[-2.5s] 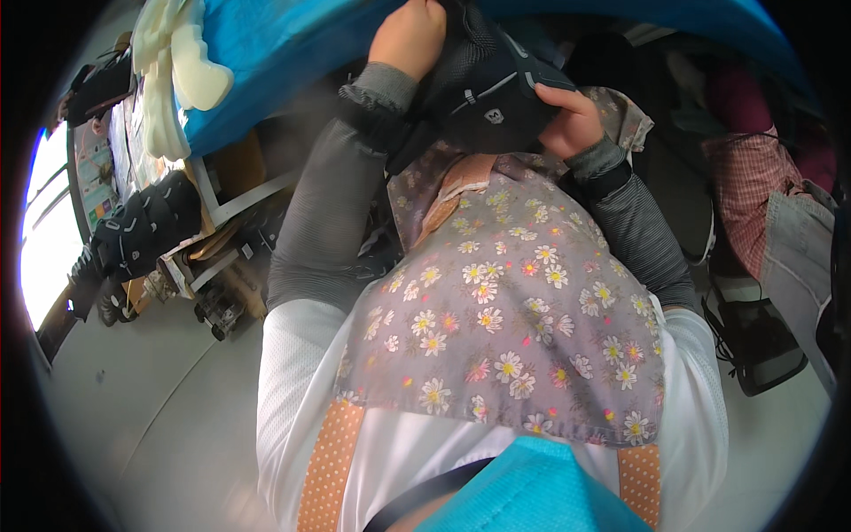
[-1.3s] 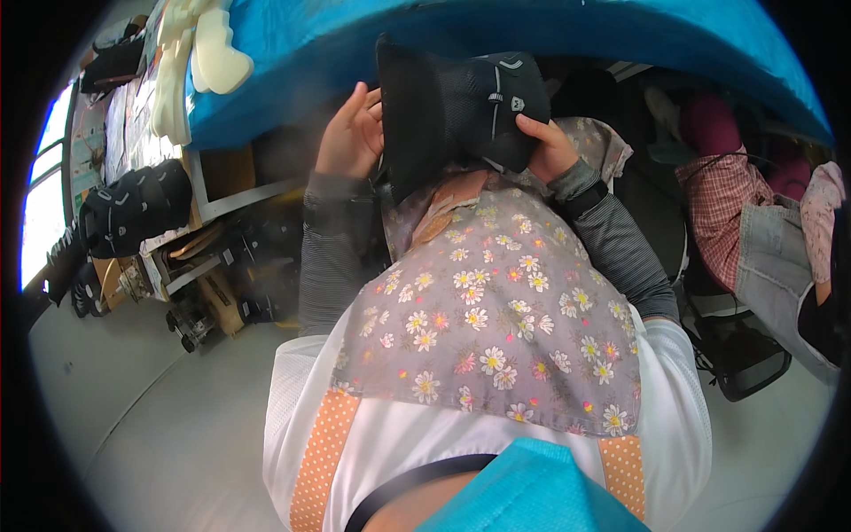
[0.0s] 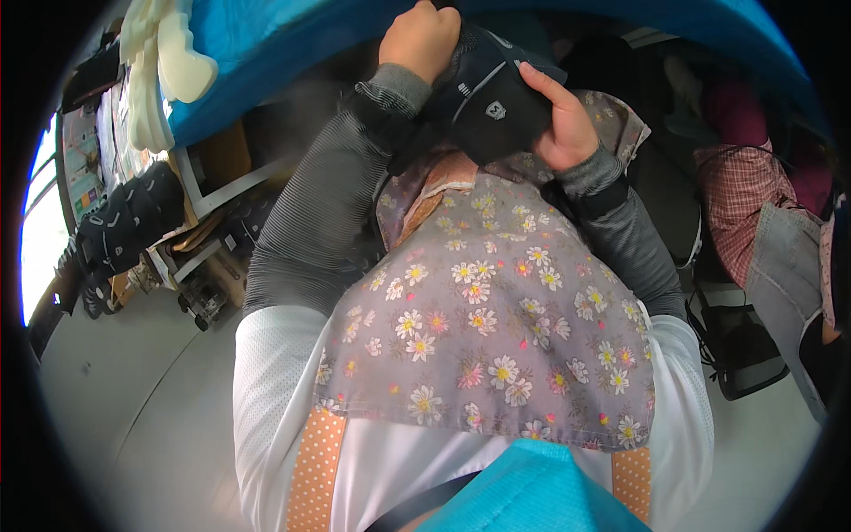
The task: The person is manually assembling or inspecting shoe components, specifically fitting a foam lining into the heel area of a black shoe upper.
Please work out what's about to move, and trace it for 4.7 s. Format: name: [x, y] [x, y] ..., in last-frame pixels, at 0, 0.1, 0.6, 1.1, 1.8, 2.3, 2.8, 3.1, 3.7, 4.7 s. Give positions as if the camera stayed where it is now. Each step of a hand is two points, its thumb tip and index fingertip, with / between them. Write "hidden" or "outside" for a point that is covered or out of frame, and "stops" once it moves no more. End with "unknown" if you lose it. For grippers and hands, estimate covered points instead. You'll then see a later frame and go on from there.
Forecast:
black shoe upper: [487, 90] [487, 92] [489, 90] [489, 96] [498, 97] [491, 92] [494, 95] [487, 95] [500, 91] [504, 85]
left hand: [444, 24]/[438, 26] [445, 26]/[440, 25] [440, 7]/outside [442, 16]/outside [447, 18]/outside [437, 10]/outside [448, 3]/outside [428, 4]/outside outside outside/[428, 20]
right hand: [529, 64]/[508, 63] [525, 68]/[504, 71] [524, 79]/[505, 66] [519, 85]/[501, 71] [528, 83]/[509, 73] [528, 75]/[508, 74] [532, 76]/[507, 73] [528, 73]/[503, 73] [533, 73]/[508, 72] [545, 94]/[515, 79]

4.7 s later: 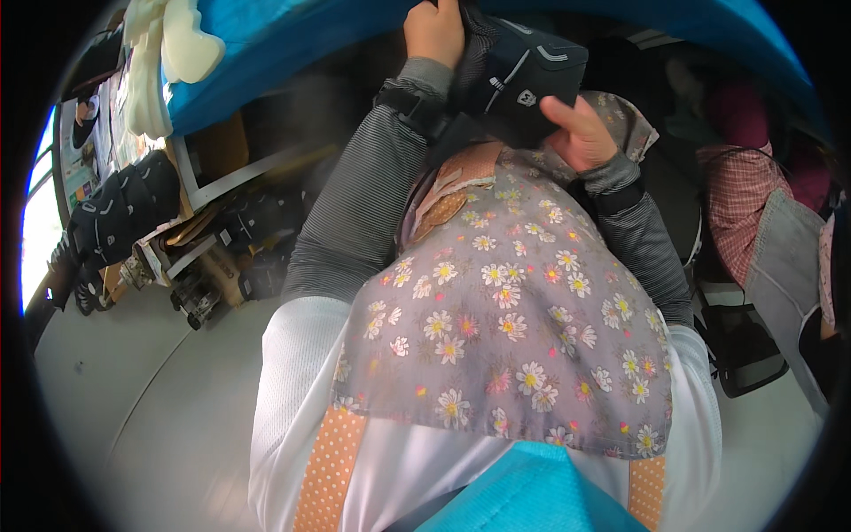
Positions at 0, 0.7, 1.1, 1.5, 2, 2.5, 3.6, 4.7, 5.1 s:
black shoe upper: [516, 80] [485, 68] [483, 77] [476, 76] [496, 68] [512, 79] [518, 82] [508, 85] [510, 86]
left hand: outside/[440, 14] outside/[409, 2] [409, 14]/[413, 24] [439, 41]/[437, 46] outside outside/[449, 1] outside outside outside
right hand: [559, 89]/[528, 74] [529, 90]/[516, 74] [538, 87]/[519, 71] [526, 90]/[508, 71] [527, 84]/[516, 62] [530, 89]/[516, 69] [562, 73]/[537, 65] [544, 79]/[519, 66] [544, 85]/[520, 74]

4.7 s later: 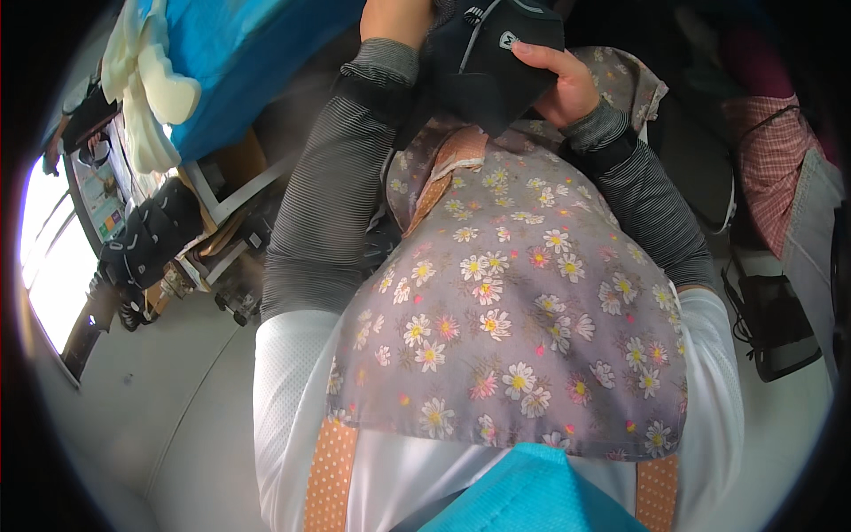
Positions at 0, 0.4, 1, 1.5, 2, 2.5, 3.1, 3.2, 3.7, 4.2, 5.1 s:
black shoe upper: [489, 56] [491, 57] [494, 56] [494, 55] [494, 57] [500, 53] [500, 51] [500, 56] [499, 52] [469, 41] [427, 53]
left hand: outside outside outside outside outside outside outside outside outside outside [331, 48]/[306, 34]
right hand: [523, 43]/[494, 35] [522, 51]/[495, 44] [528, 52]/[498, 44] [526, 49]/[496, 49] [525, 48]/[496, 41] [538, 37]/[507, 40] [538, 39]/[508, 39] [539, 42]/[508, 40] [539, 37]/[502, 29] [505, 74]/[494, 53] [504, 61]/[484, 49]

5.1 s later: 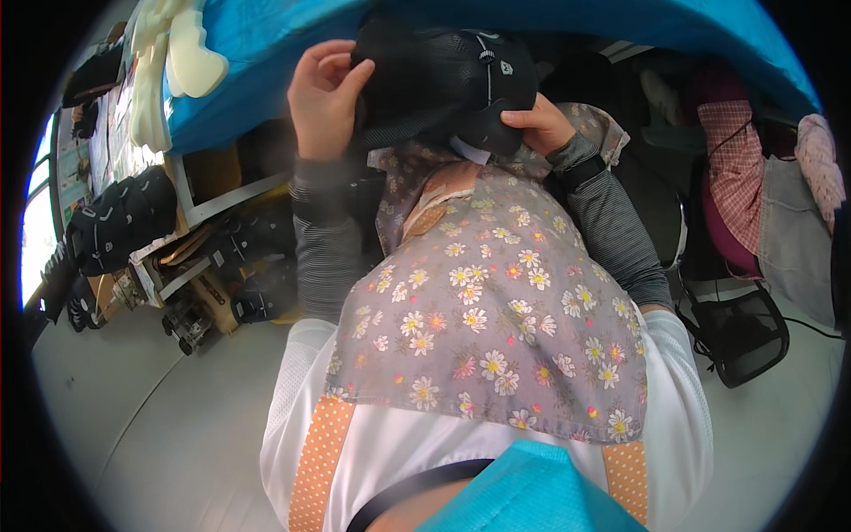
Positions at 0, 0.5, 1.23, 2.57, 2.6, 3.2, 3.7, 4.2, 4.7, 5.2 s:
black shoe upper: [445, 86] [454, 86] [472, 81] [486, 80] [487, 81] [491, 101] [502, 106] [501, 106] [496, 114] [494, 113]
left hand: [369, 60]/[353, 41] [366, 93]/[380, 99] [428, 87]/[409, 63] [466, 83]/[471, 61] [467, 69]/[471, 49] [456, 22]/[450, 23] [481, 33]/[470, 27] [478, 10]/[462, 26] [470, 27]/[458, 40] [465, 24]/[448, 30]
right hand: [504, 107]/[487, 94] [527, 98]/[509, 91] [528, 102]/[512, 92] [540, 90]/[521, 81] [540, 91]/[521, 81] [550, 88]/[519, 77] [544, 96]/[516, 85] [552, 100]/[522, 86] [545, 89]/[517, 80] [547, 94]/[515, 85]

